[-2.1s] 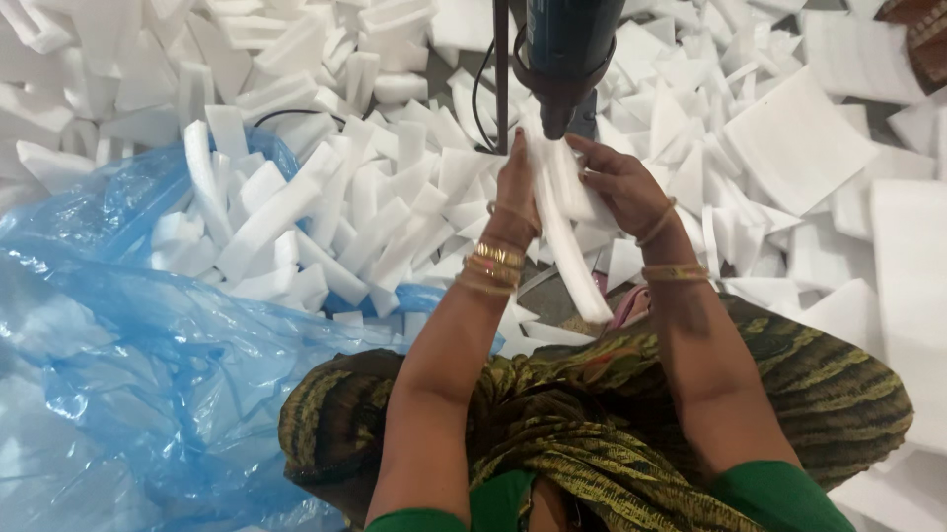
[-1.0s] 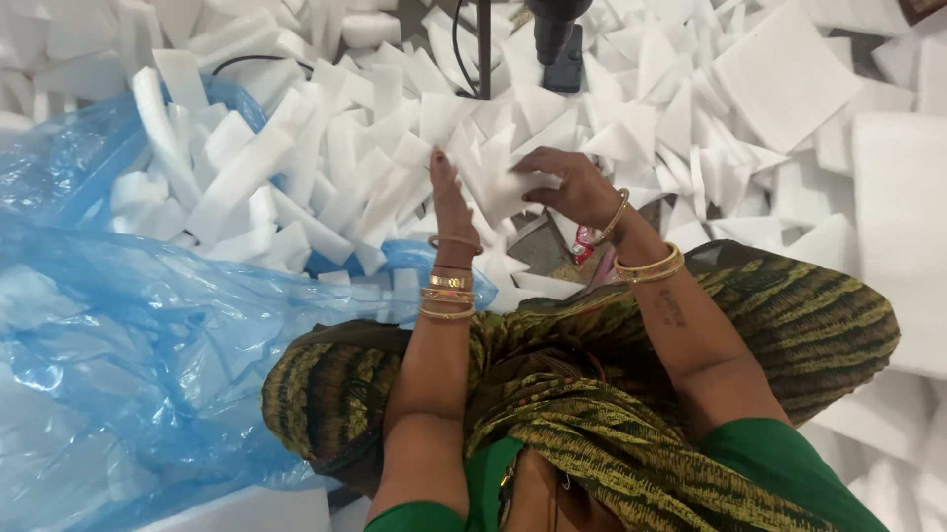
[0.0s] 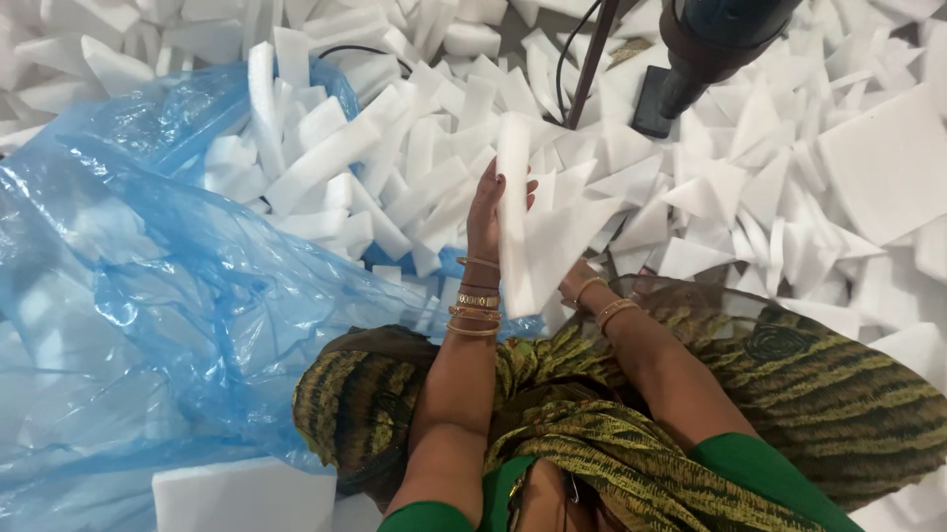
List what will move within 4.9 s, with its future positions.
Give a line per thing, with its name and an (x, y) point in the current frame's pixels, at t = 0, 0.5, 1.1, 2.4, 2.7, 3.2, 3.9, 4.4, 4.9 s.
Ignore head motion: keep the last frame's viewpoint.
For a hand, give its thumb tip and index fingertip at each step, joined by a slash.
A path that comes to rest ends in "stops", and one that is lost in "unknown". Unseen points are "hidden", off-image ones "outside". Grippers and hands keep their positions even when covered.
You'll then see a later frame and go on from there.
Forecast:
white foam strip: (513, 214) (521, 212) (581, 258) (631, 223) (615, 269) (586, 292) (593, 269) (576, 293) (632, 240)
white foam triangle: (559, 244) (555, 251) (608, 293) (665, 256) (649, 298) (618, 312) (623, 301) (609, 315) (593, 245)
white foam triangle: hidden (643, 190) (619, 226) (675, 176) (650, 224) (616, 248) (636, 230) (634, 218) (632, 197)
left hand: (499, 177)/(502, 153) (525, 186)/(510, 165) (585, 215)/(576, 178) (623, 140)/(636, 116) (602, 201)/(609, 167) (576, 231)/(575, 196) (608, 251)/(588, 203) (584, 244)/(627, 241) (572, 235)/(558, 207)
right hand: (542, 268)/(538, 251) (664, 190)/(667, 170) (627, 221)/(626, 185) (682, 164)/(675, 122) (656, 222)/(655, 171) (618, 243)/(613, 199) (652, 226)/(646, 191) (674, 223)/(625, 196) (687, 181)/(690, 163)

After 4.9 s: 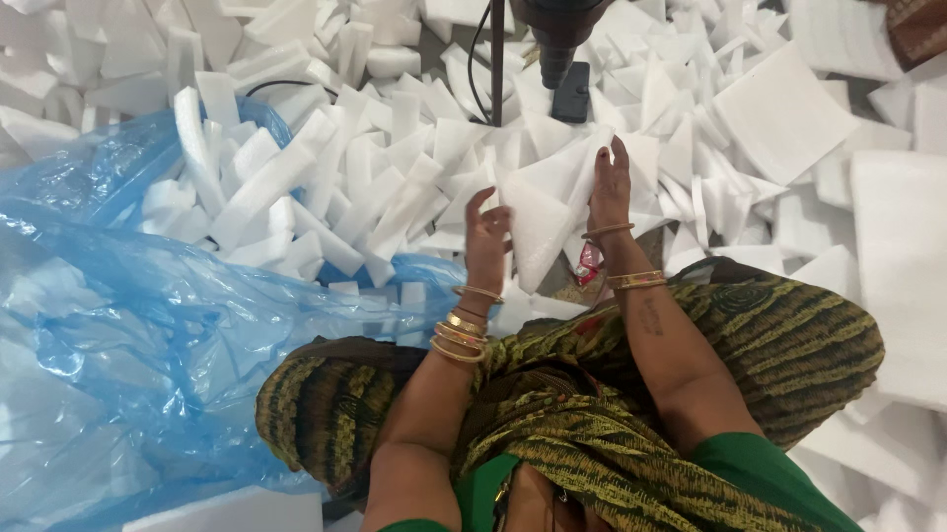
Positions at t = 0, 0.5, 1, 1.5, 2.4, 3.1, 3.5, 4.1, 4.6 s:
white foam strip: (570, 214) (569, 219) (569, 219) (554, 164) (542, 218) (537, 229) (536, 229) (493, 208) (492, 199)
white foam triangle: (536, 225) (542, 238) (546, 241) (533, 190) (532, 234) (528, 246) (527, 241) (510, 190) (510, 176)
white foam triangle: (562, 174) (559, 182) (569, 190) (560, 146) hidden hidden hidden hidden (501, 206)
left hand: (510, 213)/(494, 192) (538, 231)/(523, 182) (540, 232)/(530, 188) (528, 177)/(520, 134) (529, 217)/(522, 176) (530, 231)/(521, 181) (527, 228)/(518, 174) (478, 189)/(472, 155) (490, 197)/(464, 147)
right hand: (605, 150)/(608, 136) (571, 177)/(561, 165) (562, 180)/(550, 170) (558, 125)/(541, 119) (543, 174)/(526, 156) (542, 189)/(527, 165) (550, 172)/(529, 154) (529, 221)/(531, 174) (564, 173)/(560, 144)

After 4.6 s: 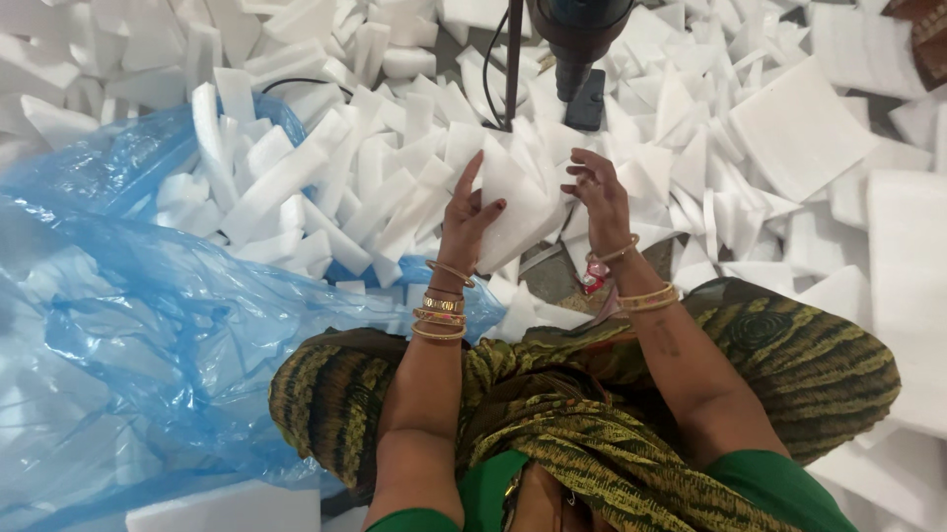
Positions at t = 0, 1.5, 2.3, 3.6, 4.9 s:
white foam strip: (506, 207) (557, 184) (553, 195) (555, 222) (551, 188)
white foam triangle: (525, 185) (572, 170) hidden hidden (551, 203)
white foam triangle: (515, 214) (547, 198) (546, 207) (549, 229) (548, 172)
left hand: (504, 205)/(481, 154) (547, 200)/(533, 144) (542, 206)/(529, 152) (508, 208)/(501, 176) (502, 206)/(474, 163)
right hand: (580, 183)/(577, 154) (575, 147)/(560, 140) (560, 167)/(544, 133) (578, 188)/(576, 158) (609, 176)/(600, 163)

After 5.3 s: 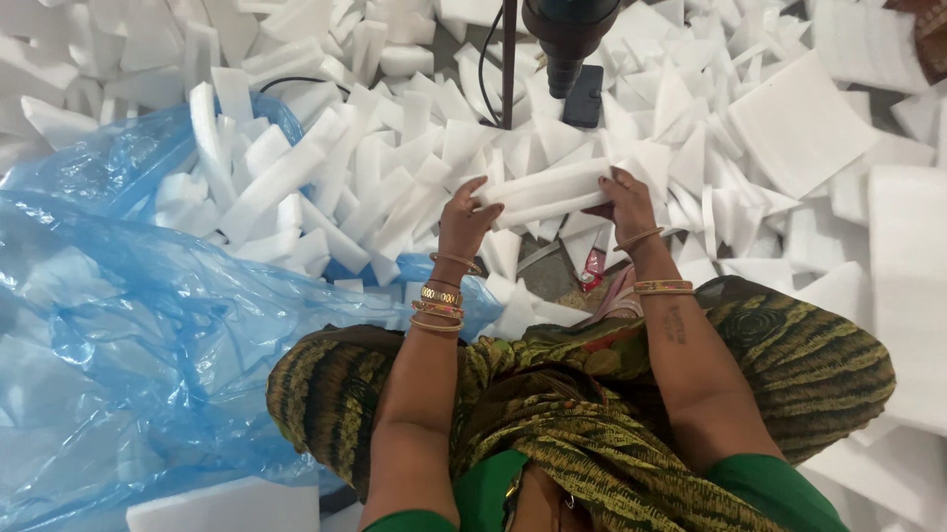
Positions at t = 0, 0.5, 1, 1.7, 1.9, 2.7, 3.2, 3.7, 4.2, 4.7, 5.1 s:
white foam strip: hidden hidden (414, 199) (414, 199) (414, 199) (414, 199) (432, 199) (479, 189) (518, 225) (534, 253) (540, 250)
white foam triangle: hidden (503, 249) (503, 249) (503, 249) (503, 249) (503, 249) (545, 238) (541, 220) (554, 211) (570, 218) (570, 219)
left hand: (500, 212)/(487, 181) (333, 60)/(297, 28) (411, 188)/(402, 173) (417, 231)/(417, 221) (464, 247)/(457, 234) (401, 238)/(366, 204) (420, 250)/(400, 227) (488, 216)/(456, 196) (511, 187)/(516, 177) (532, 211)/(528, 185) (537, 213)/(530, 181)
right hand: (604, 180)/(593, 171) (572, 217)/(569, 213) (570, 233)/(574, 229) (561, 243)/(566, 235) (570, 235)/(575, 226) (520, 282)/(499, 264) (539, 256)/(545, 247) (551, 216)/(554, 188) (568, 203)/(570, 169) stops

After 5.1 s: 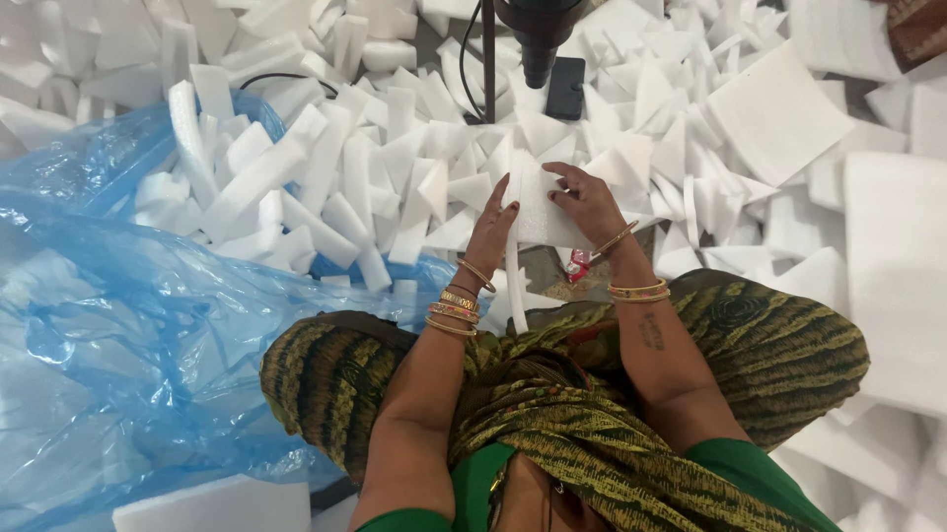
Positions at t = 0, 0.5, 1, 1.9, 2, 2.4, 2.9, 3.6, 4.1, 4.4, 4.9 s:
white foam strip: (515, 244) (515, 239) (515, 239) (526, 212) (528, 189) (544, 162) (540, 239) (508, 227) (438, 195) (416, 184) (423, 192)
white foam triangle: (547, 211) (548, 208) (546, 207) (552, 182) (553, 162) (571, 115) (567, 198) (537, 192) (478, 200) (465, 191) (472, 202)
left hand: (516, 207)/(508, 174) (514, 204)/(510, 174) (517, 207)/(511, 177) (503, 176)/(519, 155) (502, 146)/(531, 135) (505, 97)/(542, 106) (519, 187)/(520, 159) (497, 193)/(491, 166) (422, 178)/(408, 162) (409, 178)/(388, 162) (423, 183)/(404, 167)
right hand: (551, 197)/(547, 167) (552, 195)/(548, 166) (550, 196)/(546, 168) (555, 171)/(547, 146) (554, 152)/(546, 129) (566, 96)/(557, 71) (566, 183)/(558, 149) (544, 191)/(543, 154) (549, 205)/(545, 178) (527, 228)/(529, 215) (521, 212)/(521, 196)

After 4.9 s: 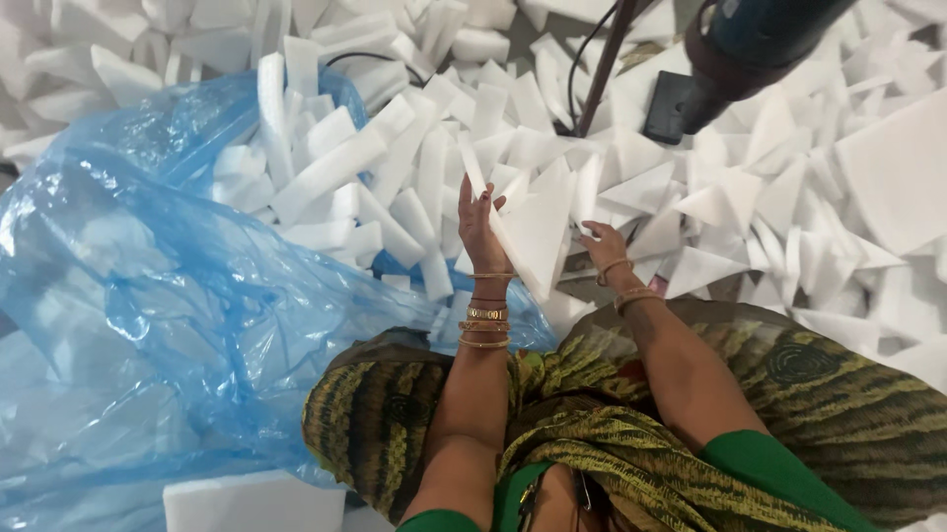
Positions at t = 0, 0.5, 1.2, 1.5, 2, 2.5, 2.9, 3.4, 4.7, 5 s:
white foam strip: (499, 225) (527, 226) (560, 238) (563, 241) (572, 274) (572, 277) (589, 247) (626, 224) (581, 299) (583, 323)
white foam triangle: (539, 229) (553, 261) (568, 291) (578, 287) (595, 304) (596, 306) (615, 281) (664, 244) (618, 330) (623, 342)
white foam triangle: (589, 195) (626, 191) (607, 255) (618, 240) (613, 241) (611, 242) (625, 217) (678, 172) (626, 255) (622, 243)
left hand: (486, 198)/(468, 177) (536, 210)/(513, 185) (570, 229)/(557, 199) (572, 230)/(560, 201) (580, 237)/(581, 214) (582, 237)/(583, 213) (594, 205)/(594, 185) (622, 143)/(636, 127) (599, 259)/(592, 219) (592, 265)/(637, 259)
right hand: (576, 231)/(579, 215) (660, 223)/(662, 202) (637, 245)/(639, 207) (627, 249)/(649, 196) (624, 240)/(622, 215) (623, 241)/(622, 217) (638, 214)/(632, 188) (693, 153)/(684, 122) (656, 231)/(639, 209) (682, 224)/(653, 197)

